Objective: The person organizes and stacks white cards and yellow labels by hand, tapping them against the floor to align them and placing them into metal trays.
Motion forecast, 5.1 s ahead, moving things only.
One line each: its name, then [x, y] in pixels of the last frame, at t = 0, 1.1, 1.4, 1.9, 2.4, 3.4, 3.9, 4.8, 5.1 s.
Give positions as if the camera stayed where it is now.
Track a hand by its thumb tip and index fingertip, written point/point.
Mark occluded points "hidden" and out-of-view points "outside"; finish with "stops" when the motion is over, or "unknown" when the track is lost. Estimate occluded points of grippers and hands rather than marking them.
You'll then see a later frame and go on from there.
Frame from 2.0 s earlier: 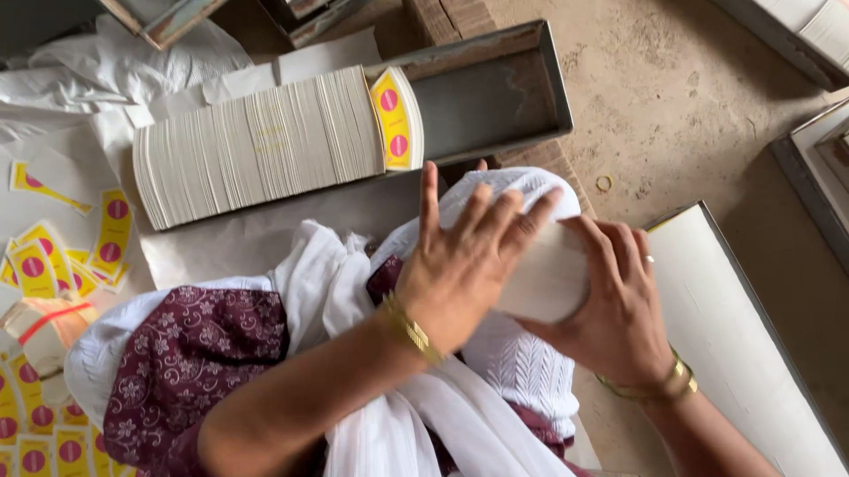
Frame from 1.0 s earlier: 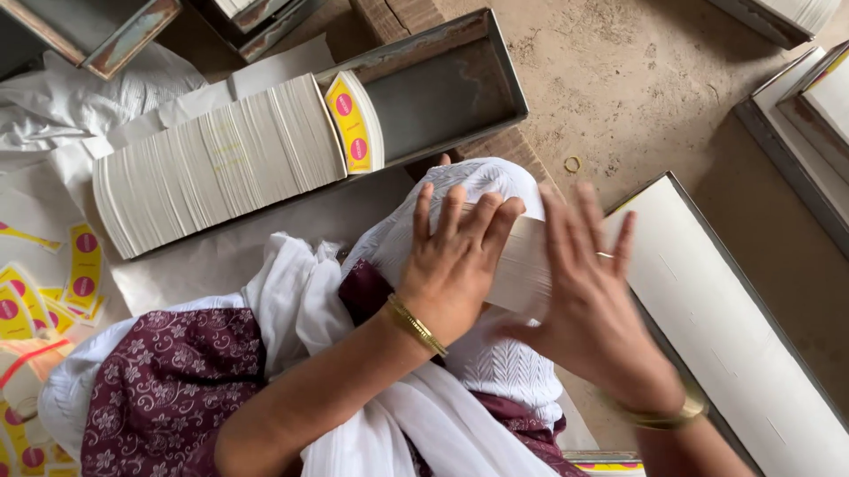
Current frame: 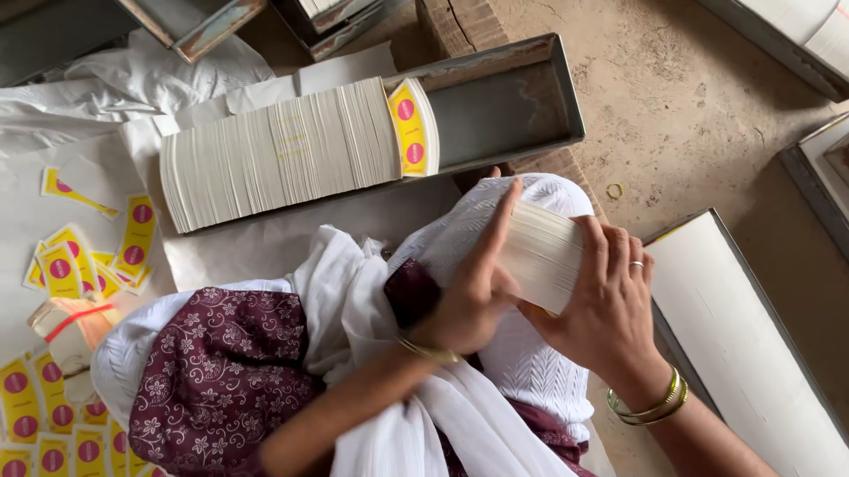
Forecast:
stack of white cards with yellow label faces: [547, 257] [547, 242] [517, 123] [444, 102] [429, 119] [432, 115] stops
small bunch of yellow labels: [413, 129] [414, 109] [393, 116] [390, 123] hidden hidden hidden hidden hidden
left hand: [462, 243]/[480, 172] [437, 140]/[440, 130] [402, 138]/[397, 116] [402, 136]/[383, 119] [406, 150]/[380, 108] [419, 183]/[400, 112] [431, 181]/[402, 110] [452, 175]/[428, 100] [461, 172]/[435, 90]
right hand: [519, 299]/[587, 217] [535, 302]/[594, 201] [501, 173]/[575, 100] [420, 123]/[489, 94] [434, 97]/[467, 78] [457, 103]/[456, 83] [452, 111]/[452, 77] stops

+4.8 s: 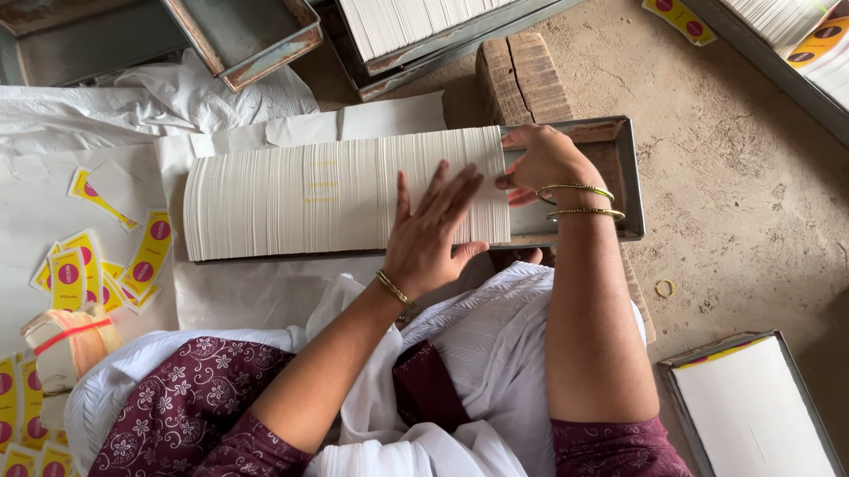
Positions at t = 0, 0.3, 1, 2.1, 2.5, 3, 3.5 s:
left hand: [488, 253]/[475, 173] [497, 252]/[485, 167] [477, 268]/[476, 205] [422, 250]/[413, 201] [427, 250]/[440, 215] [436, 251]/[441, 215] [517, 256]/[519, 205]
right hand: [502, 186]/[502, 143] [502, 187]/[502, 144] [499, 190]/[499, 144] [500, 192]/[500, 152] [502, 190]/[502, 151] [520, 183]/[501, 151] [516, 179]/[499, 150]

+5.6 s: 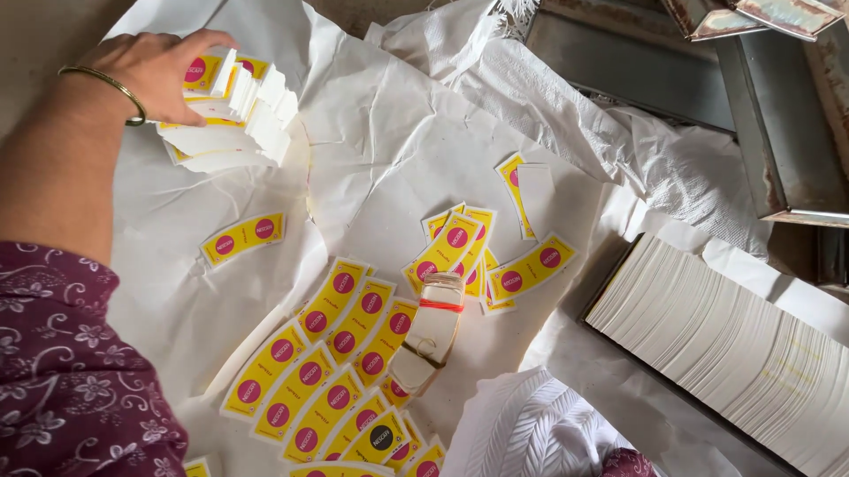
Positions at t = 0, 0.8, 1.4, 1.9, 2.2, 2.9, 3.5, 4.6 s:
stack of white cards with yellow label faces: [219, 82] [156, 32] outside outside outside outside outside outside
left hand: [198, 132]/[220, 44] [193, 87]/[116, 4] outside outside outside outside outside outside

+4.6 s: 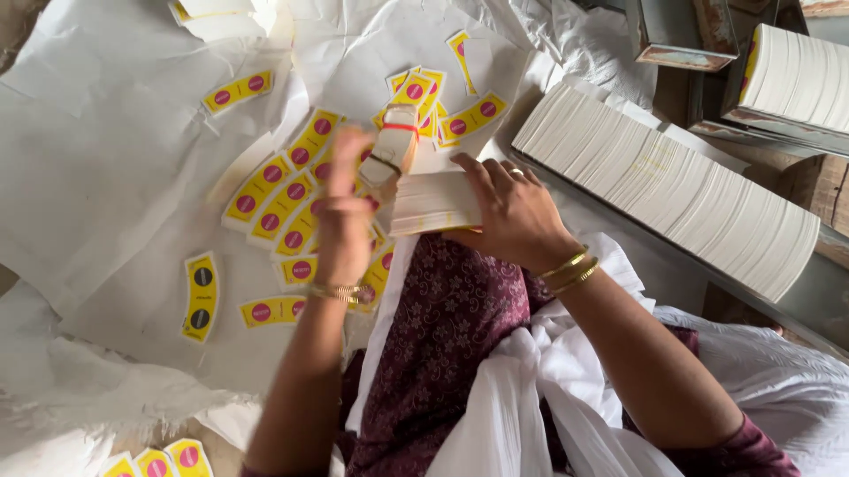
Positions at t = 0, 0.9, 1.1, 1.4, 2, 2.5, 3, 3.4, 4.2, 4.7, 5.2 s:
stack of white cards with yellow label faces: [440, 201] [464, 219] [475, 215] [490, 212] [479, 209] [475, 212] [457, 221] [456, 217] [459, 215] [503, 228] [503, 230]
left hand: [378, 213]/[364, 147] [433, 248]/[441, 172] [463, 268]/[440, 165] [480, 265]/[472, 166] [475, 256]/[478, 168] [457, 248]/[461, 175] [447, 243]/[451, 184] [360, 230]/[356, 185] [405, 226]/[392, 168] [464, 243]/[489, 175] [468, 237]/[493, 179]
right hand: [448, 239]/[462, 157] [466, 246]/[475, 181] [577, 183]/[550, 146] [563, 170]/[518, 132] [584, 151]/[529, 117] [461, 259]/[489, 146] [446, 265]/[477, 180] [445, 252]/[478, 185] [438, 246]/[478, 183] [586, 218]/[572, 168] [565, 230]/[572, 151]

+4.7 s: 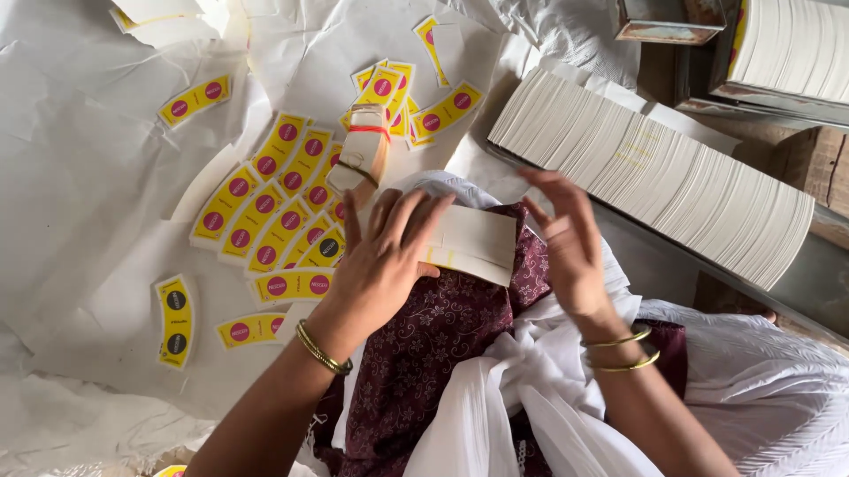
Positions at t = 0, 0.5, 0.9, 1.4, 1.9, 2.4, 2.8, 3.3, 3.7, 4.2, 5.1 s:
stack of white cards with yellow label faces: [464, 242] [464, 245] [427, 240] [408, 245] [408, 239] [410, 245] [421, 248] outside [813, 252] [787, 256] [809, 256]
left hand: [426, 259]/[443, 190] [429, 253]/[449, 193] [404, 261]/[411, 192] [411, 280]/[403, 206] [348, 287]/[348, 226] [397, 280]/[391, 194] [393, 266]/[409, 204] [646, 207]/[676, 127] [615, 215]/[628, 167] [669, 265]/[686, 246] [774, 304]/[820, 243]
right hand: [543, 235]/[531, 177] [519, 251]/[528, 159] [423, 285]/[451, 204] [401, 283]/[431, 204] [400, 275]/[431, 198] [395, 279]/[428, 202] [446, 294]/[448, 213] [844, 249]/outside [782, 260]/[809, 290] [795, 244]/[823, 247] [821, 267]/[823, 240]

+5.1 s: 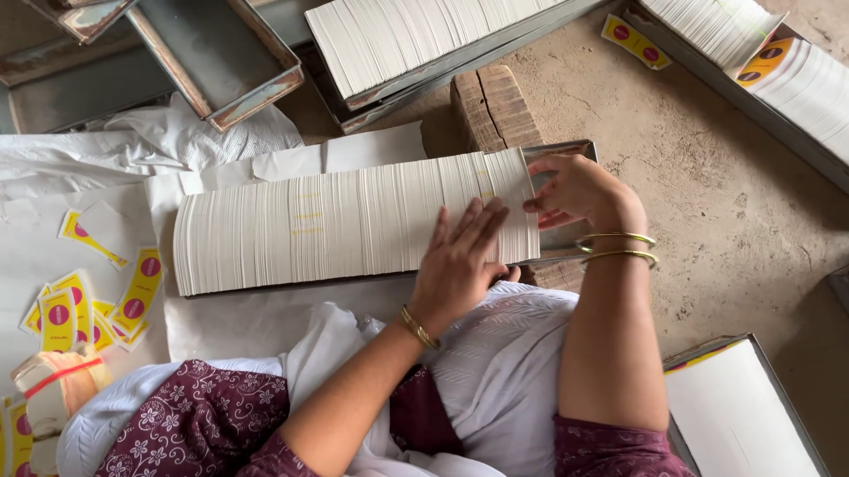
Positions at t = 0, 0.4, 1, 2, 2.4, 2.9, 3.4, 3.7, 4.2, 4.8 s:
left hand: [510, 271]/[495, 201] [514, 272]/[505, 213] [514, 266]/[496, 199] [525, 268]/[511, 209] [519, 272]/[506, 211] [505, 266]/[484, 206] [525, 273]/[513, 198] [529, 273]/[524, 200] [543, 266]/[537, 195] [539, 292]/[537, 227]
right hand: [531, 205]/[527, 173] [534, 209]/[523, 163] [529, 216]/[521, 167] [526, 212]/[530, 158] [539, 223]/[529, 168] [553, 219]/[530, 162] [535, 219]/[528, 160] [537, 223]/[528, 163] [536, 219]/[528, 159] [549, 214]/[526, 164]

